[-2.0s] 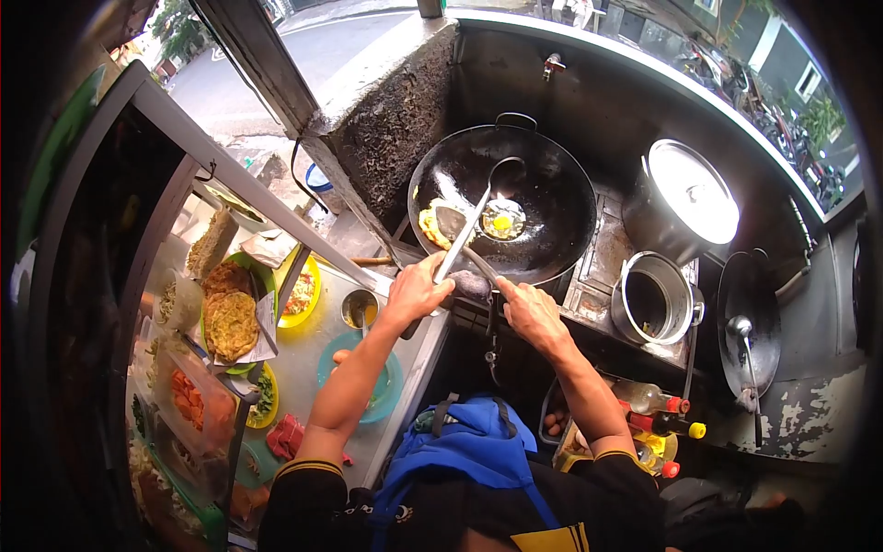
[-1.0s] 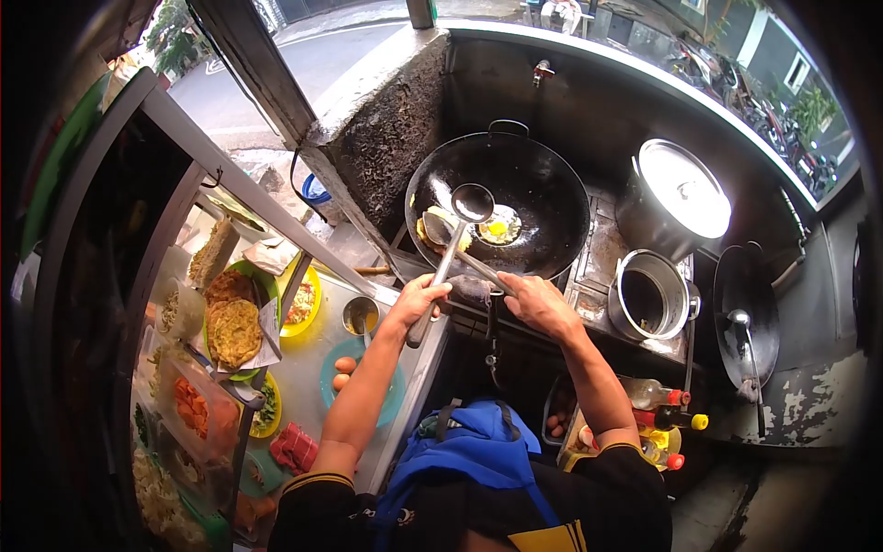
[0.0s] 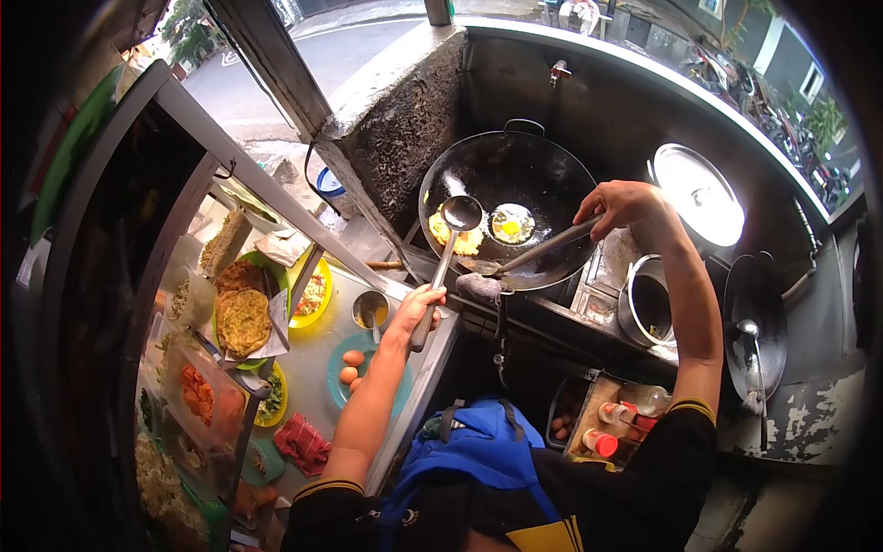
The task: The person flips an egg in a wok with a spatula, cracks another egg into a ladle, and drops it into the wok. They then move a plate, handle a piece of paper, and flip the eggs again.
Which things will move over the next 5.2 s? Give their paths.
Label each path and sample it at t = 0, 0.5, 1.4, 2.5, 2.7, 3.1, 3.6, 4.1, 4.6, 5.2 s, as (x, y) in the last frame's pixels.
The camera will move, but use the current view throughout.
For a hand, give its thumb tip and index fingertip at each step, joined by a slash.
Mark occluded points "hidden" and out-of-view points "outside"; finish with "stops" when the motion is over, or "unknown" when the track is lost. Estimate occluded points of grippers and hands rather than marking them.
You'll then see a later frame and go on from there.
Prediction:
long metal ladle: (444, 259) (440, 227) (627, 299) (620, 331) stops
long metal spatula: (538, 250) (521, 218) (529, 175) (511, 175) (508, 174) (510, 174) (509, 176) (518, 203) (516, 200) (411, 295)
golden omelette: (453, 232) (467, 195) (482, 170) (471, 171) (471, 171) (471, 171) (470, 170) (473, 173) (452, 170) (285, 285)
left hand: (444, 286)/(441, 295) (450, 284)/(444, 272) (615, 344)/(612, 315) (503, 360)/(495, 355) (504, 360)/(495, 354) (504, 359)/(495, 354) (503, 359)/(493, 354) (473, 375)/(468, 370) (445, 387)/(444, 380) (413, 402)/(417, 390)
right hand: (596, 242)/(577, 223) (555, 241)/(546, 221) (551, 177)/(547, 179) (548, 178)/(530, 172) (546, 174)/(528, 171) (546, 174)/(528, 170) (538, 172)/(532, 175) (563, 237)/(551, 218) (586, 236)/(572, 210) (584, 311)/(545, 277)

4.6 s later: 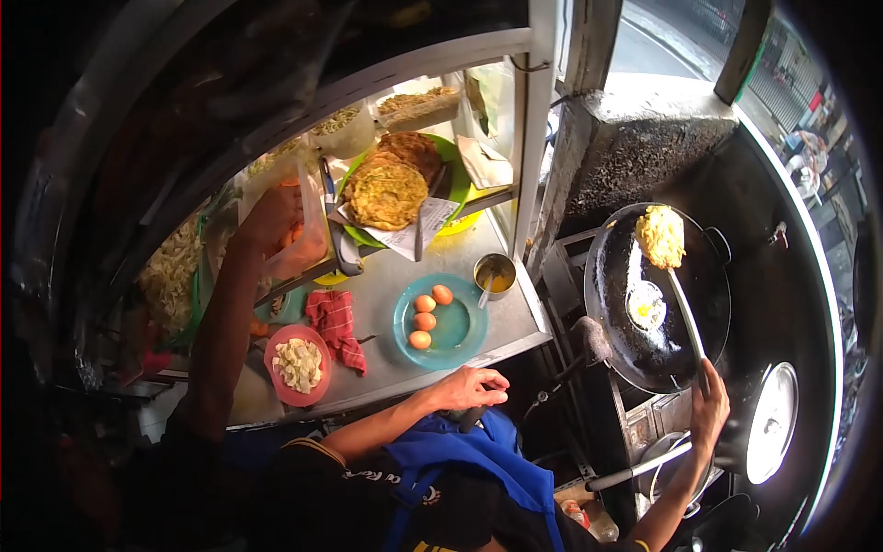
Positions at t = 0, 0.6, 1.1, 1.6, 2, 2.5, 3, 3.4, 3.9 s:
long metal spatula: (686, 310) (598, 331) (485, 274) (414, 284) (465, 318) (678, 347) (661, 323) (656, 337) (635, 351)
golden omelette: (661, 236) (478, 206) (404, 181) (393, 196) stops
left hand: (505, 397)/(505, 388) (474, 390)/(483, 380) (423, 377)/(434, 369) (404, 377)/(418, 369) (425, 396)/(437, 387) (447, 411)/(455, 402) (425, 404)/(432, 398) (435, 400)/(441, 394) (434, 406)/(439, 399)
right hand: (699, 386)/(710, 359) (678, 465)/(690, 425) (550, 373)/(546, 315) (502, 395)/(478, 329) (594, 491)/(582, 435) (668, 458)/(689, 431) (662, 355)/(657, 354) (647, 373)/(656, 369) (595, 376)/(607, 358)

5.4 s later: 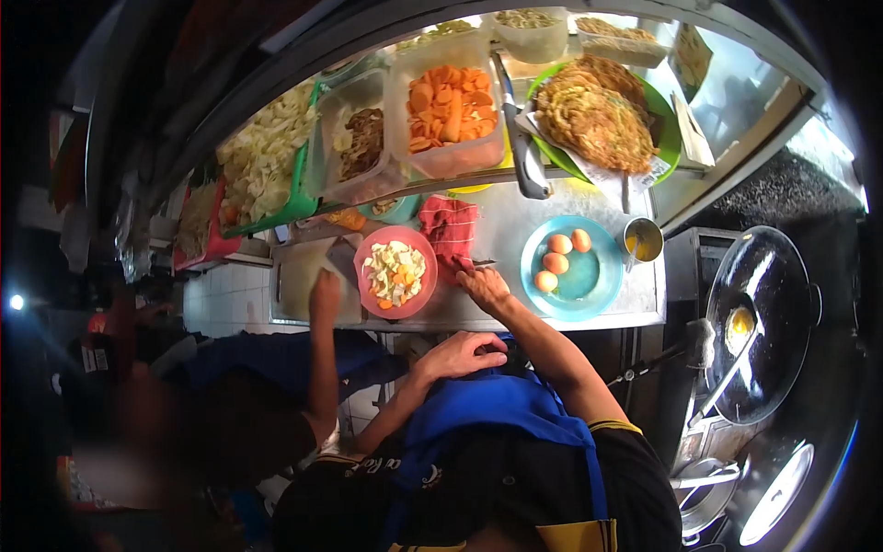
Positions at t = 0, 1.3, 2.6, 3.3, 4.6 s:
long metal spatula: (727, 375) (727, 375) (727, 375) (739, 370) (737, 431)
left hand: (503, 361)/(504, 350) (544, 377)/(554, 366) (549, 374)/(556, 365) (552, 369)/(559, 365) (560, 382)/(567, 376)
right hand: (469, 287)/(466, 283) (621, 376)/(625, 359) (649, 391)/(650, 384) (696, 411)/(719, 404) (690, 460)/(705, 456)

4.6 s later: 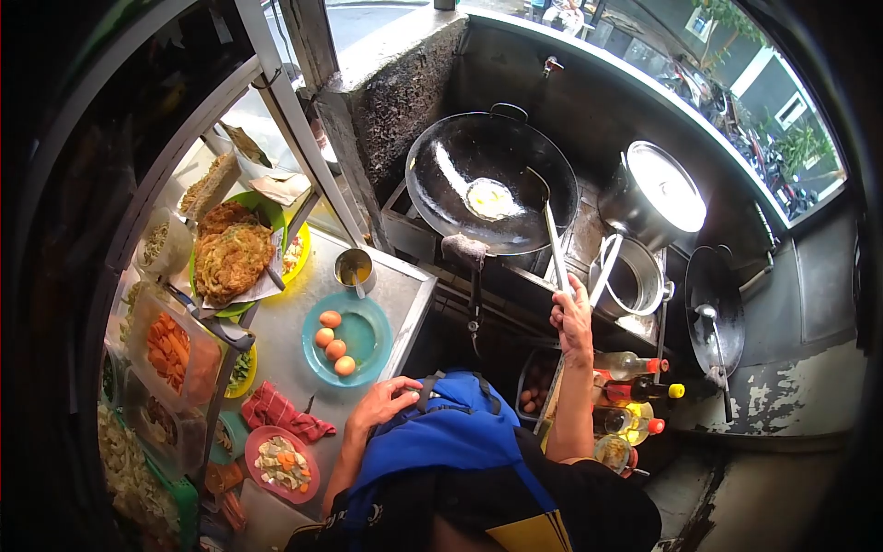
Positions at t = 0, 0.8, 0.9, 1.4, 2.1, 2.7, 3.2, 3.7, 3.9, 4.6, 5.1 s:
long metal spatula: (553, 237) (548, 239) (547, 237) (547, 239) (547, 241) (546, 243) (544, 241) (546, 241) (548, 242) (609, 242) (658, 335)
right hand: (557, 295)/(566, 275) (552, 295)/(562, 275) (552, 295)/(562, 275) (551, 295)/(561, 275) (551, 296)/(561, 275) (550, 295)/(559, 276) (551, 294)/(560, 275) (553, 296)/(562, 277) (552, 297)/(562, 278) (600, 311)/(610, 290) (640, 365)/(646, 352)

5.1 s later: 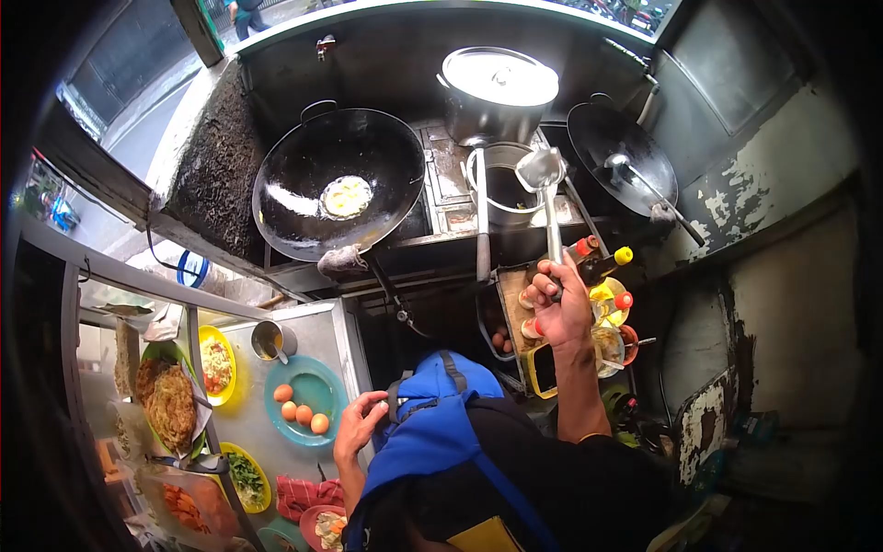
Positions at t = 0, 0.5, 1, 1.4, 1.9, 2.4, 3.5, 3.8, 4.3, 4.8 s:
long metal spatula: (552, 225) (521, 210) (523, 207) (494, 189) (397, 243) (416, 231) (414, 231) stops
right hand: (554, 264)/(556, 246) (534, 225)/(535, 229) (551, 227)/(551, 229) (530, 231)/(528, 234) (434, 266)/(430, 264) (442, 275)/(436, 252) (446, 276)/(446, 244) stops

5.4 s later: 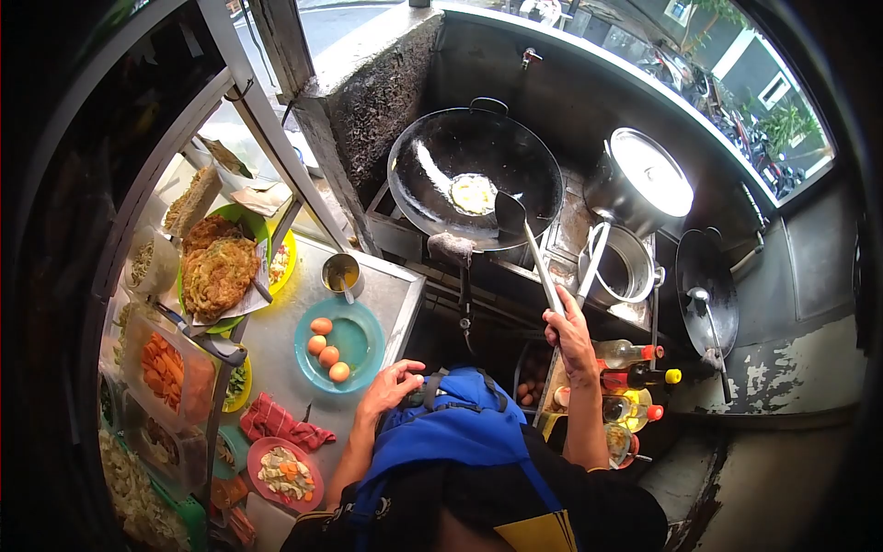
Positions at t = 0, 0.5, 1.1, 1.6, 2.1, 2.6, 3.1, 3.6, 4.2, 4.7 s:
long metal spatula: (538, 258) (533, 254) (507, 239) (519, 226) (510, 195) (495, 220) (538, 188) (537, 211) (512, 202) (521, 204)
left hand: (421, 381)/(422, 369) (423, 388)/(422, 372) (418, 388)/(415, 373) (412, 385)/(410, 371) (406, 388)/(402, 375) stops
right hand: (549, 315)/(556, 287) (547, 310)/(550, 281) (535, 287)/(529, 259) (543, 274)/(543, 249) (518, 233)/(524, 212) (521, 264)/(520, 240) (559, 239)/(565, 217) (573, 202)/(564, 190) (545, 195)/(536, 183) (556, 194)/(545, 183)

